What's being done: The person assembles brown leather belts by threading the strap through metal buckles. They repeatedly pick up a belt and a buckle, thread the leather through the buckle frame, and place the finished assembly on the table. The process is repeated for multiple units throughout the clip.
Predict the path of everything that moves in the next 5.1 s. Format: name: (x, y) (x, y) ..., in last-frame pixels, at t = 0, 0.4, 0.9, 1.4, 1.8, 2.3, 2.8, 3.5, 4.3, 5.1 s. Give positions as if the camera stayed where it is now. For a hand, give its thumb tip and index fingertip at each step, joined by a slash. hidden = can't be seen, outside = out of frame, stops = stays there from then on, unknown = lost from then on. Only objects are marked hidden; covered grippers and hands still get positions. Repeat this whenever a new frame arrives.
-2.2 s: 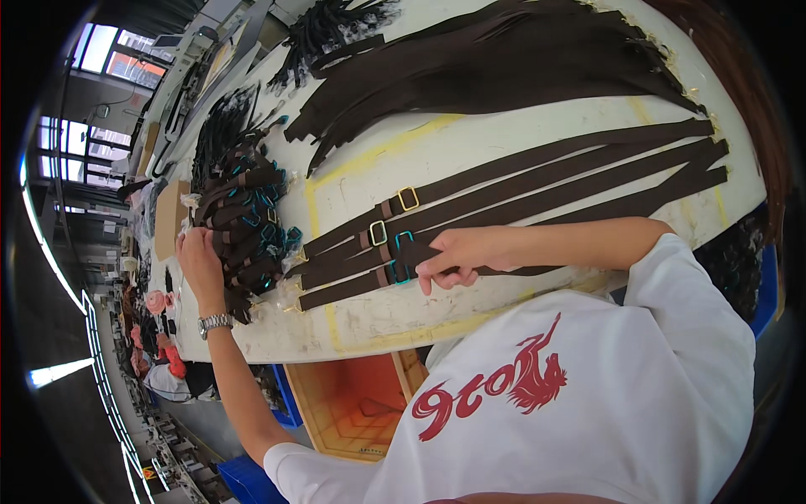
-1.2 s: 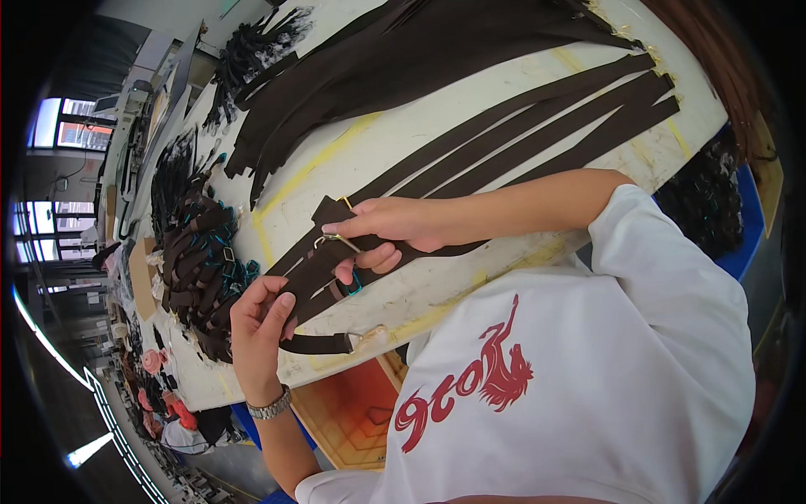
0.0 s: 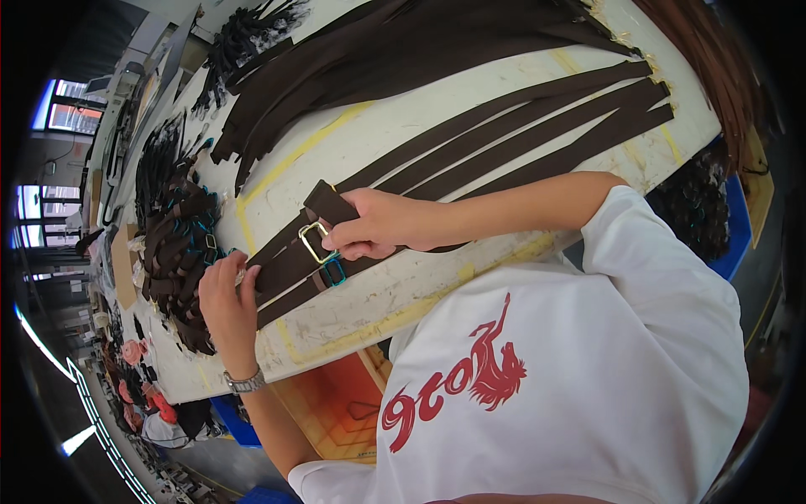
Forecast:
long brown strap: (560, 165) (548, 183) (541, 204) (544, 209) (527, 226) (515, 243) (513, 240) (516, 248) (480, 216) (501, 198)
short brown strap with gold buckle: (280, 268) (306, 265) (315, 270) (316, 278) (330, 287) (356, 301) (360, 301) (357, 307) (334, 280) (390, 238)
left hand: (253, 267)/(245, 263) (364, 276)/(337, 242) (390, 288)/(365, 253) (390, 308)/(355, 277) (405, 318)/(374, 286) (433, 350)/(412, 316) (435, 345)/(411, 311) (433, 350)/(410, 312) (381, 307)/(373, 295) (371, 327)/(366, 320)
right hand: (330, 249)/(336, 243) (359, 267)/(362, 259) (380, 281)/(393, 274) (395, 273)/(408, 300) (399, 294)/(413, 316) (430, 332)/(448, 339) (430, 325)/(447, 338) (428, 330)/(444, 340) (392, 305)/(359, 275) (424, 320)/(405, 305)

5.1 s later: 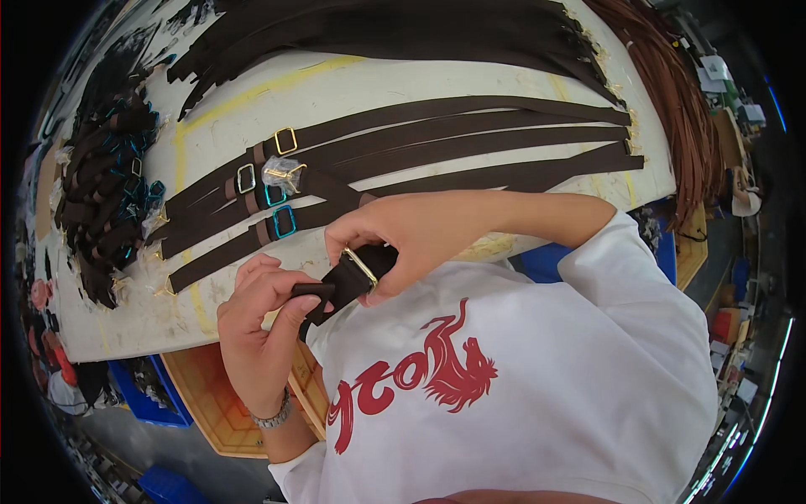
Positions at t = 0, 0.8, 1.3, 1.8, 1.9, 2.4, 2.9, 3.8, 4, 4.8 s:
long brown strap: (491, 184) (481, 225) (460, 235) (464, 236) (463, 235) (459, 237) (465, 236) (462, 234) (463, 236) (415, 239)
short brown strap with gold buckle: (353, 198) (389, 205) (408, 229) (408, 226) (407, 225) (405, 234) (413, 235) (417, 234) (418, 238) (382, 226)
left hand: (312, 299)/(306, 290) (318, 316)/(310, 307) (354, 335)/(353, 336) (328, 318)/(337, 322) (333, 328)/(338, 332) (338, 334)/(337, 333) (341, 326)/(344, 324) (344, 320)/(344, 307) (351, 334)/(341, 307) (298, 275)/(319, 284)
right hand: (377, 300)/(354, 279) (360, 302)/(343, 293) (376, 327)/(361, 314) (364, 338)/(331, 298) (370, 345)/(330, 307) (371, 341)/(337, 306) (377, 346)/(342, 305) (379, 344)/(348, 305) (380, 357)/(351, 323) (403, 222)/(373, 216)

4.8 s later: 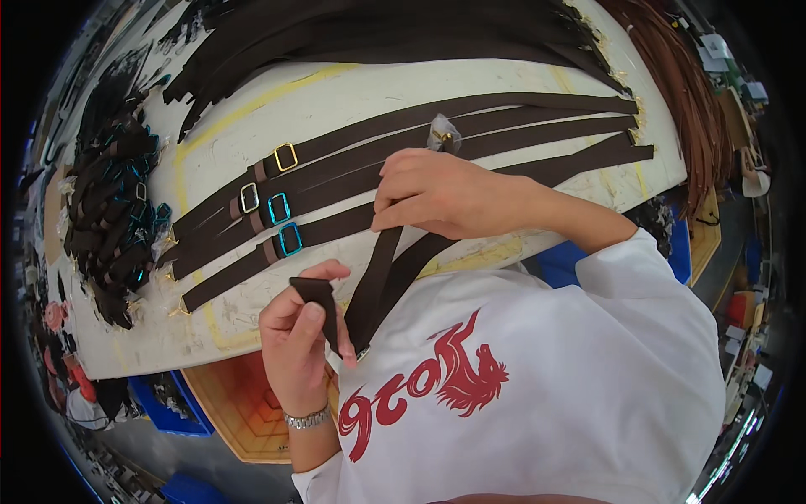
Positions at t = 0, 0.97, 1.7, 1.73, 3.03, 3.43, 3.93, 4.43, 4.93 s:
long brown strap: (422, 252) (486, 211) (486, 212) (486, 211) (472, 236) (484, 217) (459, 228) (486, 232) (480, 213)
short brown strap with gold buckle: (388, 239) (354, 183) (348, 204) (348, 204) (338, 208) (330, 297) (296, 317) (307, 352) (292, 322)
left hand: (306, 295)/(329, 301) (316, 272)/(333, 271) (349, 258)/(344, 256) (348, 257)/(344, 256) (331, 250)/(328, 239) (308, 303)/(297, 283) (250, 336)/(280, 345) (232, 340)/(279, 345) (229, 308)/(226, 326)
right hand: (410, 233)/(379, 230) (324, 199)/(304, 220) (321, 244)/(330, 241) (321, 238)/(327, 237) (331, 222)/(310, 238) (310, 292)/(331, 328) (346, 308)/(340, 280) (371, 343)/(369, 324) (379, 323)/(385, 299)

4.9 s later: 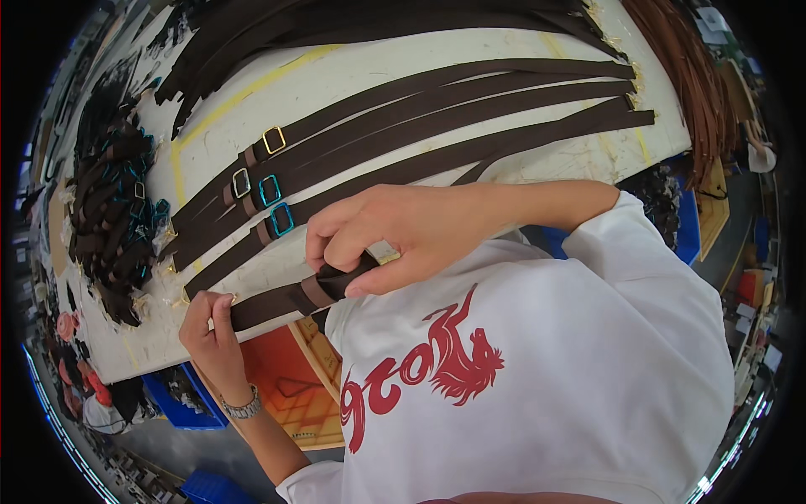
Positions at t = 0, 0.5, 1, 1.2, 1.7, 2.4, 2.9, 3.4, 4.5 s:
long brown strap: (469, 178) (470, 233) (468, 227) (466, 241) (379, 293) (450, 180) (428, 199) (471, 190) (522, 136)
short brown strap with gold buckle: (283, 301) (303, 281) (283, 279) (318, 286) (319, 331) (321, 317) (245, 283) (267, 262) (301, 219)
brown belt with gold buckle: (365, 98) (365, 98) (365, 98) (365, 98) (365, 98) (365, 98) (365, 98) (365, 98) (391, 75)
brown belt with pale gold buckle: (368, 122) (368, 122) (368, 122) (368, 122) (368, 122) (368, 122) (368, 122) (368, 122) (400, 95)
brown belt with teal buckle: (378, 144) (378, 144) (378, 144) (378, 144) (378, 144) (378, 144) (378, 144) (378, 144) (420, 109)
brown belt with teal buckle: (393, 174) (393, 174) (393, 174) (393, 174) (393, 174) (393, 174) (393, 174) (406, 170) (445, 128)
left hand: (225, 293)/(223, 312) (330, 299)/(312, 277) (317, 315)/(291, 241) (352, 307)/(321, 243) (355, 333)/(326, 288) (353, 333)/(333, 309) (207, 301)/(203, 314) (200, 276)/(198, 299) (217, 228)/(205, 197)
right hand: (365, 295)/(371, 270) (343, 275)/(324, 245) (317, 294)/(367, 289) (326, 287)/(364, 301) (391, 289)/(439, 300) (368, 332)/(376, 316) (453, 204)/(486, 204) (635, 113)/(644, 124) (611, 61)/(620, 54)

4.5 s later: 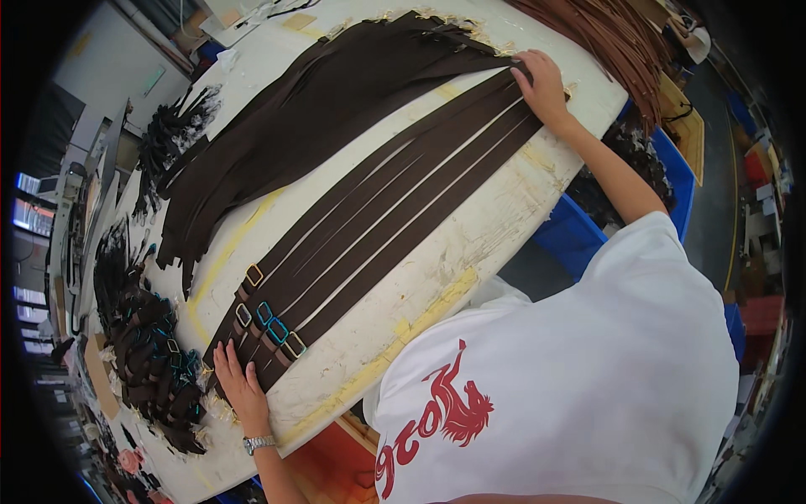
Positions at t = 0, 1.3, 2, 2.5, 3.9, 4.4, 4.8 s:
long brown strap: (422, 227) (386, 258) stops
short brown strap with gold buckle: (270, 370) (243, 398) stops
long brown strap: hidden (279, 140) (255, 125) (242, 188) (421, 236) (459, 207) (396, 280)
short brown strap with teal buckle: hidden hidden hidden hidden (174, 446) (177, 432) (156, 422)
brown belt with teal buckle: (361, 220) (338, 240) stops
brown belt with teal buckle: (384, 231) (361, 250) stops
left hand: (248, 364)/(229, 342) (353, 335)/(350, 330) (293, 286)/(297, 260) (135, 353)/(135, 339) (237, 366)/(248, 361) (168, 422)/(171, 434) (155, 429)/(157, 420)
right hand: (509, 72)/(513, 59) (253, 155)/(252, 140) (196, 156)/(207, 158) (334, 104)/(336, 86) (326, 356)/(336, 351) (323, 377)/(346, 370) (282, 337)/(311, 346)

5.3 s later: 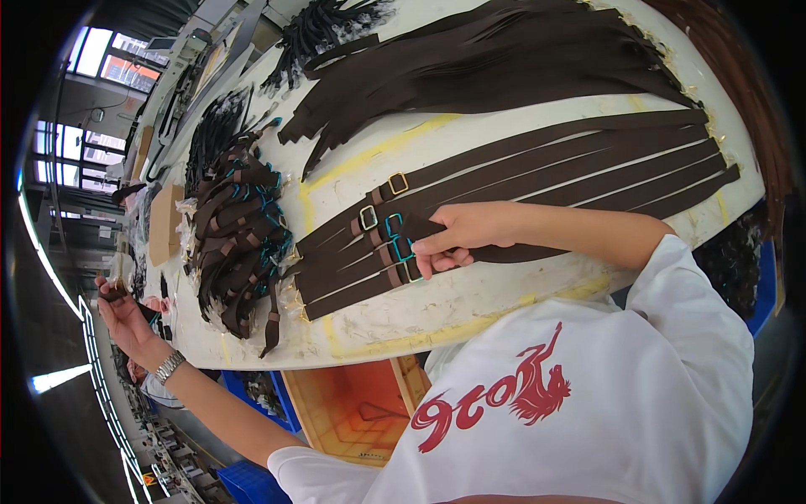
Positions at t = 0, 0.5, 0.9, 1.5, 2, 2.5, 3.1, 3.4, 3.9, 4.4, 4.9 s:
long brown strap: (535, 252) (566, 257) (573, 264) (575, 274) (555, 275) (557, 277) (564, 295) (620, 262) (603, 277) (594, 288) (589, 283)
short brown strap with teal buckle: (113, 292) (413, 218) (394, 244) (422, 258) (439, 270) (436, 281) (367, 300) (373, 300) (407, 316) (411, 320) (408, 310)
left hand: (104, 299)/(102, 279) (383, 290)/(385, 257) (357, 295)/(350, 264) (389, 265)/(396, 217) (432, 279)/(416, 233) (435, 286)/(423, 245) (430, 304)/(412, 265) (440, 318)/(423, 278) (464, 362)/(458, 323) (469, 362)/(463, 324) (456, 349)/(455, 308)
right hand: (414, 253)/(431, 275) (416, 178)/(391, 192) (426, 186)/(404, 185) (438, 221)/(435, 234) (435, 256)/(446, 254) (437, 268)/(448, 261) (451, 267)/(460, 298) (447, 293)/(461, 320) (478, 344)/(486, 361) (479, 345)/(489, 360) (470, 331)/(443, 308)

